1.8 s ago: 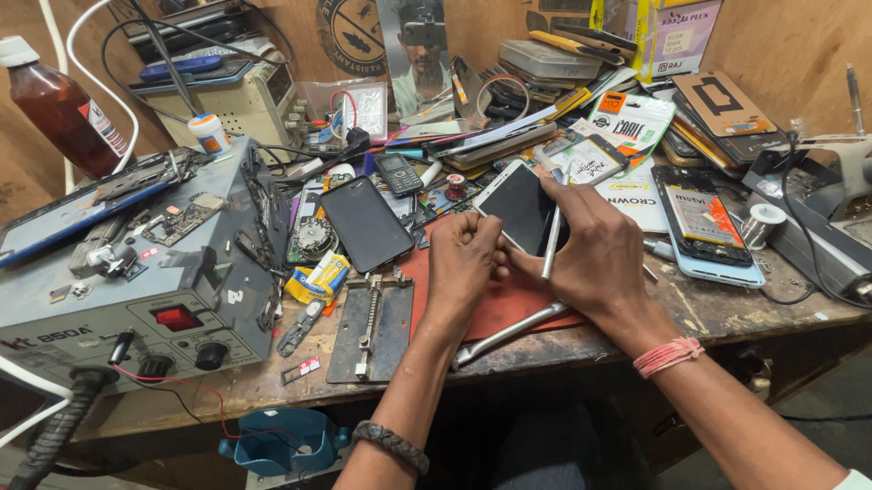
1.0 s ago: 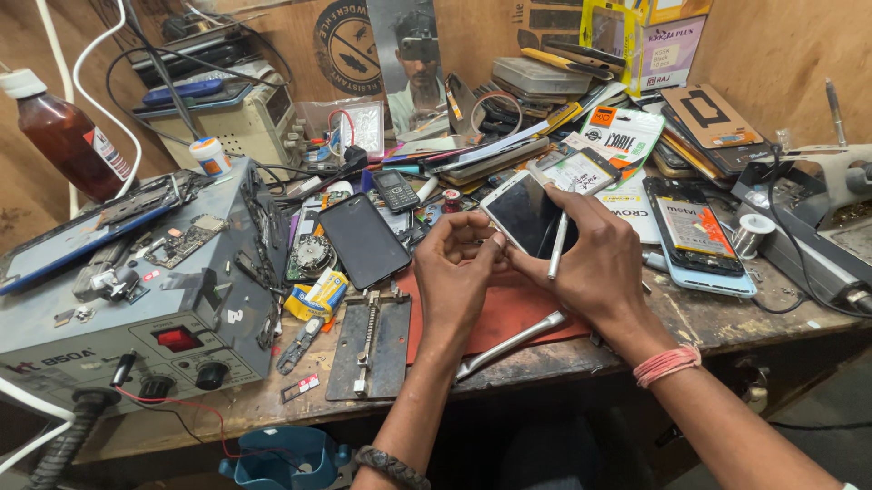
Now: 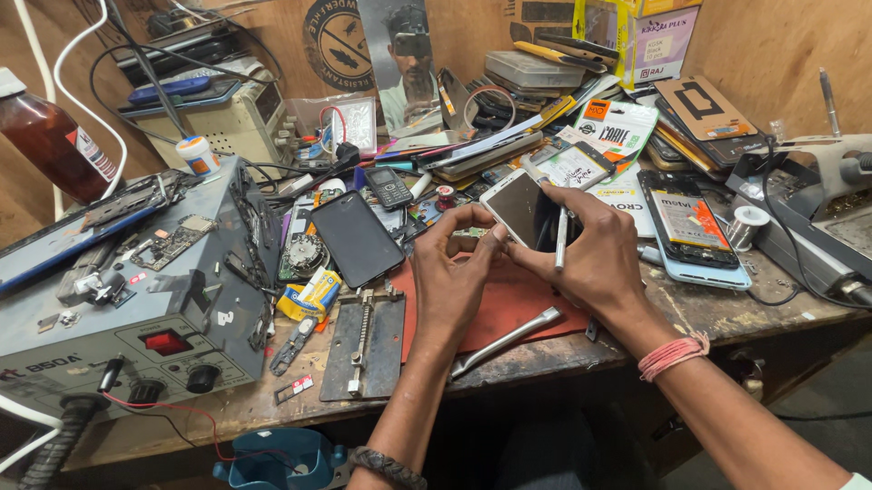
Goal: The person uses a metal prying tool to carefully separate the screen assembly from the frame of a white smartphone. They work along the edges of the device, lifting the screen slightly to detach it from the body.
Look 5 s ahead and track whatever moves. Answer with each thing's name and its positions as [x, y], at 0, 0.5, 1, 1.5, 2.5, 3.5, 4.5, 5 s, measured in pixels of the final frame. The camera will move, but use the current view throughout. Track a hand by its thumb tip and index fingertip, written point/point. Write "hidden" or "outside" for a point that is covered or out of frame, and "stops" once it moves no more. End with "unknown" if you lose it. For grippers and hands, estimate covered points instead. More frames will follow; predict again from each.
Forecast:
white smartphone: [526, 212] [521, 213] [519, 213] [488, 249] [457, 197] [500, 215] [473, 212] [478, 213]
slim silver screwdriver: [561, 238] [558, 239] [549, 245] [522, 266] [479, 277] hidden hidden hidden
thin metal prying tool: [632, 270] [632, 270] [632, 270] [632, 270] [611, 251] [601, 227] [553, 257] [560, 261]
left hand: [501, 228]/[492, 218] [499, 231]/[489, 227] [483, 229]/[486, 225] [468, 224]/[473, 234] [427, 221]/[424, 202] [493, 254]/[489, 214] [479, 243]/[462, 209] [480, 245]/[466, 207]
right hand: [510, 248]/[548, 188] [507, 251]/[546, 189] [503, 246]/[540, 181] [488, 290]/[492, 204] [603, 232]/[618, 226] [596, 226]/[580, 231] [539, 250]/[527, 269] [530, 253]/[525, 273]

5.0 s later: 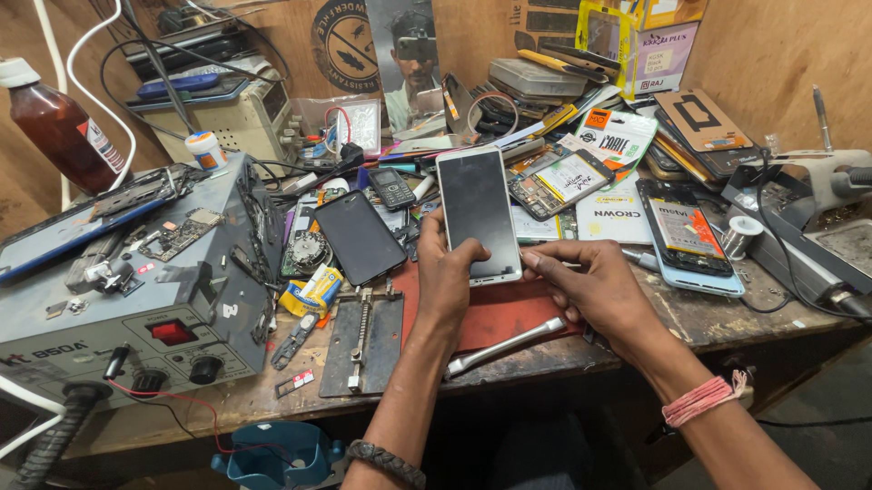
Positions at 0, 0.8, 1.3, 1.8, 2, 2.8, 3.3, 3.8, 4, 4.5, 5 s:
white smartphone: [478, 216] [481, 217] [480, 218] [459, 216] [464, 216] [477, 221] [478, 219] [464, 217] [473, 219] [485, 220] [487, 222]
thin metal prying tool: [559, 265] [560, 266] [561, 268] [560, 262] [552, 263] [553, 266] [556, 267] [543, 253] [544, 251] [532, 242] [538, 246]
left hand: [480, 248]/[467, 211] [482, 250]/[469, 211] [483, 250]/[467, 214] [464, 246]/[447, 215] [469, 248]/[455, 215] [477, 252]/[466, 217] [476, 250]/[460, 213] [467, 250]/[457, 213] [473, 253]/[462, 212] [482, 254]/[471, 210] [483, 255]/[474, 212]
right hand: [529, 257]/[523, 276] [528, 260]/[521, 263] [526, 257]/[521, 258] [531, 250]/[523, 258] [527, 256]/[515, 264] [522, 259]/[513, 264] [526, 256]/[522, 258] [521, 253]/[518, 262] [520, 260]/[517, 264] [520, 252]/[536, 275] [518, 259]/[530, 282]

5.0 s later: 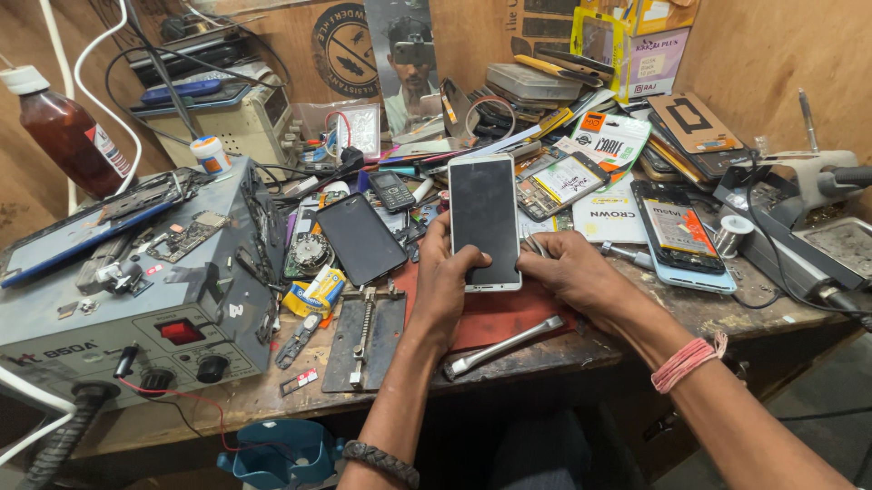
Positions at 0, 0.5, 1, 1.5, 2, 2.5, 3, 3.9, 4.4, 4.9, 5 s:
white smartphone: [485, 223] [485, 222] [486, 222] [480, 221] [506, 250] [512, 248] [517, 248] [513, 227] [527, 231] stops
thin metal prying tool: [535, 246] [542, 246] [542, 243] [548, 227] hidden hidden hidden hidden hidden hidden hidden
left hand: [482, 256]/[472, 214] [483, 257]/[473, 213] [486, 256]/[473, 216] [474, 247]/[470, 214] [475, 241]/[505, 213] [449, 216]/[462, 188] [459, 216]/[486, 208] [474, 227]/[500, 223] [493, 242]/[495, 240] [489, 233]/[494, 251] [491, 236]/[492, 252]
right hand: [516, 260]/[528, 282] [518, 258]/[536, 278] [520, 256]/[537, 274] [534, 240]/[534, 257] [541, 233]/[495, 212] [527, 263]/[497, 223] [540, 266]/[522, 238] [532, 264]/[521, 187] [513, 272]/[545, 173] [506, 272]/[543, 176] [505, 273]/[538, 177]

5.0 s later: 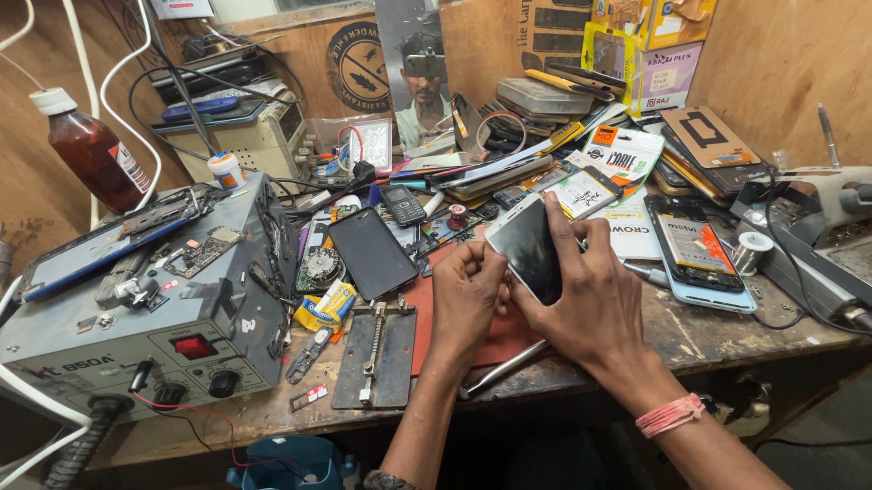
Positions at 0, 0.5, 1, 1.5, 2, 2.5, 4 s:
white smartphone: [534, 248] [527, 252] [528, 253] [532, 252] [552, 240] [552, 241] [541, 247]
silver socket wrench: [511, 366] [509, 364] [511, 367] [512, 366] [522, 377] [531, 379] [531, 375]
left hand: [502, 250]/[503, 267] [500, 257]/[496, 273] [499, 253]/[498, 276] [498, 250]/[502, 273] [476, 245]/[487, 272] [463, 241]/[475, 262] [431, 293]/[430, 285]
right hand: [516, 288]/[550, 192] [512, 292]/[541, 193] [512, 292]/[542, 195] [516, 289]/[545, 196] [530, 274]/[574, 193] [529, 270]/[577, 200] [520, 278]/[566, 211]

